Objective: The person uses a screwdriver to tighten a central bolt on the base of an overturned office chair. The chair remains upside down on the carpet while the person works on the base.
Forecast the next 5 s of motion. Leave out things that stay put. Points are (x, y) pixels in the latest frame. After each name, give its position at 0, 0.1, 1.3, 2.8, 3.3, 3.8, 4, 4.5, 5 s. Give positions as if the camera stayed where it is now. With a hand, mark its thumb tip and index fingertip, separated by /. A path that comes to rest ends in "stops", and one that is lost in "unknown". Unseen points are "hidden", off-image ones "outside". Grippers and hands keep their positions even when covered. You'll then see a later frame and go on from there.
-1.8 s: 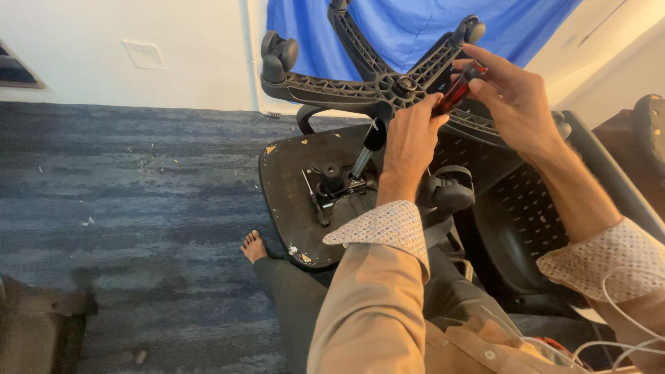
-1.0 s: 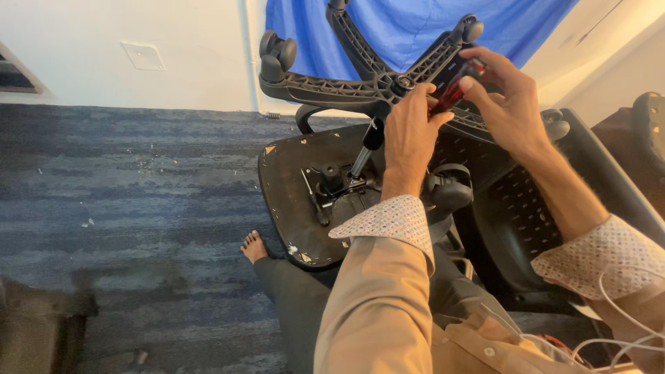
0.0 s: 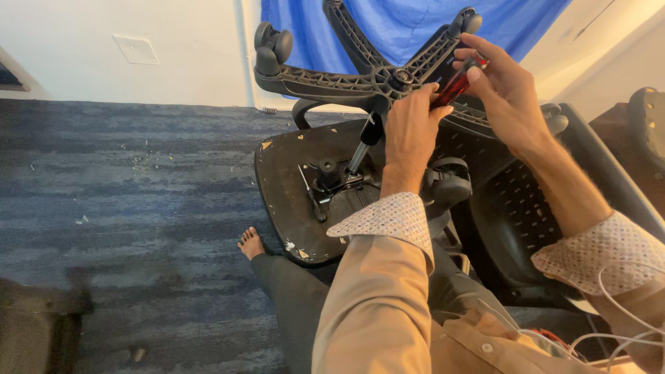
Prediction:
left hand: (451, 108)/(436, 82) (449, 105)/(436, 80) (452, 121)/(436, 100) (458, 111)/(437, 93) (457, 110)/(439, 98) (456, 110)/(439, 98) (451, 104)/(438, 96) (444, 104)/(437, 95) (452, 103)/(441, 93)
right hand: (469, 77)/(465, 44) (470, 81)/(468, 41) (462, 85)/(466, 43) (459, 72)/(467, 38) (470, 73)/(481, 48) (459, 82)/(472, 44) (475, 82)/(482, 38) (471, 80)/(477, 40) (479, 75)/(479, 47)

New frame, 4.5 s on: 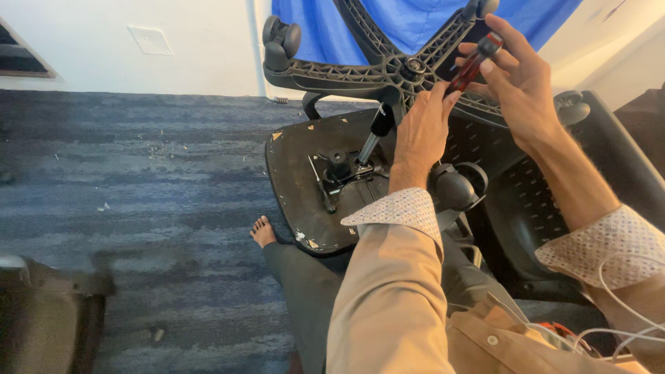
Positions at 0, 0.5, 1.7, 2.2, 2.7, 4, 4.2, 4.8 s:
red and black screwdriver: (465, 74) (471, 73) (477, 68) (441, 52) (457, 43) (441, 58) (445, 70) (455, 74)
left hand: (457, 93)/(449, 84) (465, 93)/(454, 82) (482, 87)/(463, 79) (437, 73)/(435, 61) (432, 63)/(443, 68) (432, 72)/(444, 80) (430, 80)/(444, 88) (438, 86)/(450, 92)
right hand: (486, 69)/(493, 25) (495, 63)/(496, 32) (490, 66)/(496, 20) (453, 46)/(452, 16) (435, 18)/(448, 25) (433, 29)/(440, 33) (444, 42)/(455, 48) (443, 53)/(475, 54)

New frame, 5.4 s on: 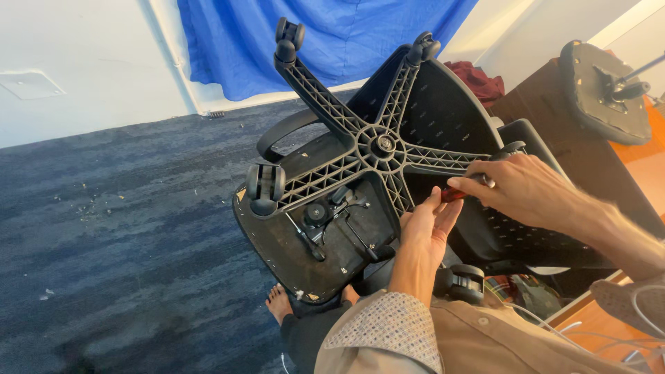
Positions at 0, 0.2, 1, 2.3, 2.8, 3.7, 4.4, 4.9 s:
red and black screwdriver: (454, 192) (451, 191) (467, 187) (473, 175) (465, 176) (460, 182) (454, 170) (451, 174)
left hand: (434, 188)/(443, 193) (432, 183)/(442, 195) (450, 179)/(456, 186) (474, 187)/(461, 174) (465, 188)/(454, 174) (460, 199)/(448, 178) (455, 189)/(448, 171) (457, 189)/(446, 168)
right hand: (456, 186)/(467, 182) (466, 200)/(456, 176) (481, 182)/(485, 179) (480, 168)/(485, 160) (474, 171)/(476, 152) (482, 178)/(458, 164) (462, 164)/(460, 150) (462, 167)/(476, 163)

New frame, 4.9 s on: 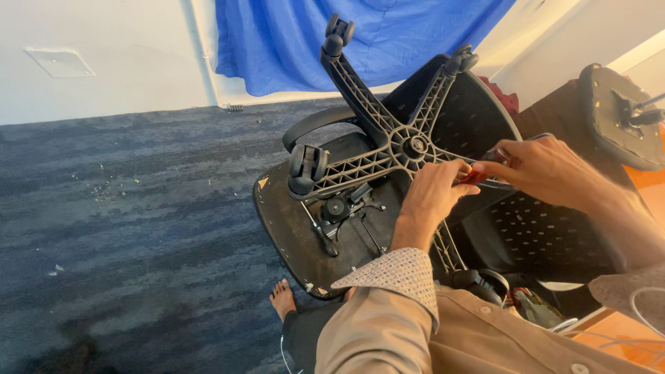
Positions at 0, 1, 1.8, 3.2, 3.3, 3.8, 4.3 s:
red and black screwdriver: (475, 176) (454, 176) (447, 148) (427, 157) (430, 157) (435, 160) (436, 159)
black office chair with five-legged wheeled base: (415, 146) (425, 143) (421, 150) (430, 161) stops
left hand: (481, 190)/(470, 169) (411, 214)/(390, 207) (390, 171)/(380, 155) (435, 175)/(418, 155) (433, 174)/(420, 152) (435, 179)/(421, 157) (439, 177)/(422, 155)
right hand: (487, 169)/(501, 167) (463, 172)/(469, 157) (460, 140)/(466, 126) (429, 152)/(442, 143) (432, 147)/(445, 143) (442, 151)/(426, 141) (442, 151)/(447, 148)

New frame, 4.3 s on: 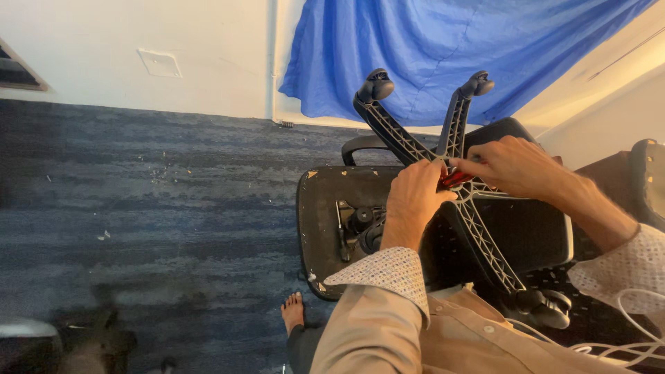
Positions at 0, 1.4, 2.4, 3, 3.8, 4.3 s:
red and black screwdriver: (454, 178) (441, 174) (433, 168) stops
left hand: (454, 194)/(441, 172) (440, 191)/(435, 167) (441, 188)/(424, 167) (440, 183)/(430, 169) (438, 188)/(430, 169) (436, 187)/(427, 170)
right hand: (460, 171)/(467, 171) (459, 177)/(449, 156) (433, 167)/(448, 145) (437, 164)/(458, 148) (452, 170)/(445, 141) (447, 171)/(441, 140)

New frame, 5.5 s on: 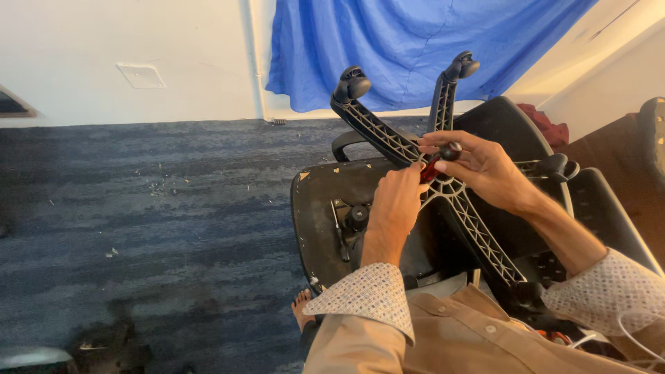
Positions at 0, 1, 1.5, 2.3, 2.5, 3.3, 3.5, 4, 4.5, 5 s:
red and black screwdriver: (431, 169) (419, 167) (421, 172) (416, 167) (417, 170) (425, 157) (426, 162) stops
left hand: (425, 184)/(419, 169) (427, 180)/(416, 171) (430, 184)/(416, 168) (416, 180)/(410, 166) (426, 181)/(415, 163) (423, 173)/(415, 155) (429, 177)/(418, 155) (435, 182)/(419, 161) (435, 180)/(418, 155) (436, 179)/(421, 161)
right hand: (440, 164)/(428, 138) (424, 162)/(432, 137) (421, 162)/(423, 140) (434, 160)/(423, 126) (424, 157)/(421, 136) (442, 153)/(432, 123) (431, 151)/(432, 132) stops

